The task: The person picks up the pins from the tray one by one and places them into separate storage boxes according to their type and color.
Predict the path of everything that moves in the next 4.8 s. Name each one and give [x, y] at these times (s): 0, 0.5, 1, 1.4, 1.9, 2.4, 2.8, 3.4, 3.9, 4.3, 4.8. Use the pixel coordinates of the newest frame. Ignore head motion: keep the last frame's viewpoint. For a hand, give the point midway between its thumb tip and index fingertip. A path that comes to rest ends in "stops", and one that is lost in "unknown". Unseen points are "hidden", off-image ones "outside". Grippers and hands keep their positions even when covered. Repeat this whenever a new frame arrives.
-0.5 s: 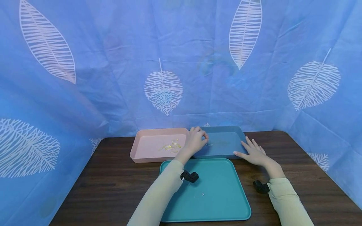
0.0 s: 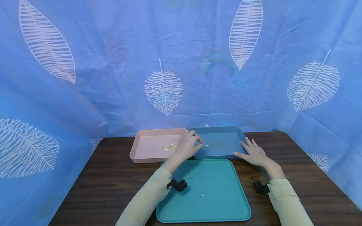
small silver pin: [189, 177] [189, 177] [189, 177] [189, 177] [189, 177] [190, 176] [191, 176] [192, 172] [200, 163] [205, 155] [208, 146]
left hand: [206, 145] [199, 153] [196, 162] [194, 171] [191, 176] [191, 177] [191, 177] [193, 173] [200, 163] [205, 155] [209, 146]

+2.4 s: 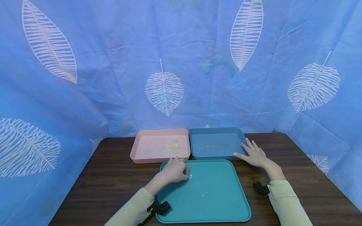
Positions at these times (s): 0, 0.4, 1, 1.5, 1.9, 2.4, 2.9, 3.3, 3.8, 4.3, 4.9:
small silver pin: [191, 176] [191, 177] [193, 172] [201, 163] [205, 155] [208, 146] [207, 142] hidden hidden hidden hidden
left hand: [191, 178] [191, 178] [193, 173] [201, 164] [206, 156] [209, 147] [209, 141] [208, 137] [208, 137] [208, 139] [204, 146]

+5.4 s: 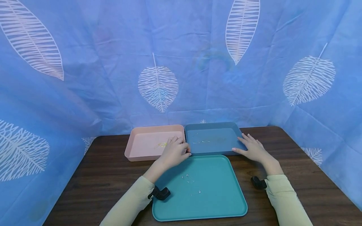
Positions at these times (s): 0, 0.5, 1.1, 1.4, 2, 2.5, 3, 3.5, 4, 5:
small silver pin: [186, 180] [186, 180] [187, 180] [187, 180] [187, 179] [191, 168] [200, 154] [207, 142] [210, 137] hidden
left hand: [194, 153] [190, 169] [189, 180] [189, 180] [187, 179] [192, 169] [200, 153] [208, 141] [212, 136] [213, 131]

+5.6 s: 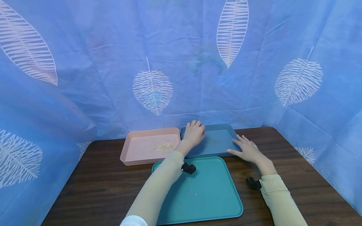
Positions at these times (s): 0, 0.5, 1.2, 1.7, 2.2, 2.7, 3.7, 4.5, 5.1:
small silver pin: [188, 183] [188, 183] [188, 183] [188, 183] [188, 183] [187, 182] [192, 176] [201, 160] [209, 149]
left hand: [207, 133] [207, 138] [199, 157] [195, 170] [190, 179] [188, 181] [193, 176] [202, 160] [209, 151]

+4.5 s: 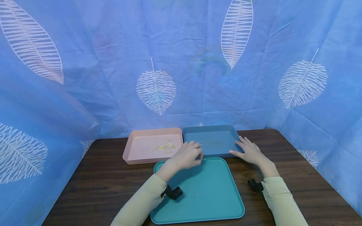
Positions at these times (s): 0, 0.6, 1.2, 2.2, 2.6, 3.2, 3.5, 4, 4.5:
small silver pin: [203, 161] [211, 150] [213, 142] [214, 135] hidden hidden hidden hidden hidden
left hand: [204, 160] [211, 151] [214, 143] [216, 134] [216, 133] [216, 135] [215, 140] [212, 154] [207, 172]

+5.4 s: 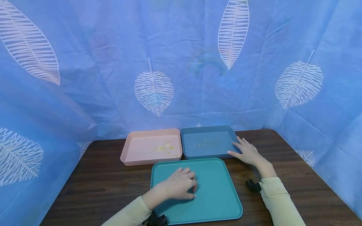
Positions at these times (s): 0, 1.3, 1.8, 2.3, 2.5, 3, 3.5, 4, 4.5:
small silver pin: [195, 196] [195, 195] [200, 181] [204, 168] [206, 163] [212, 151] [214, 144] [215, 140] [215, 140]
left hand: [198, 195] [197, 194] [202, 179] [207, 165] [209, 160] [214, 150] [216, 143] stops

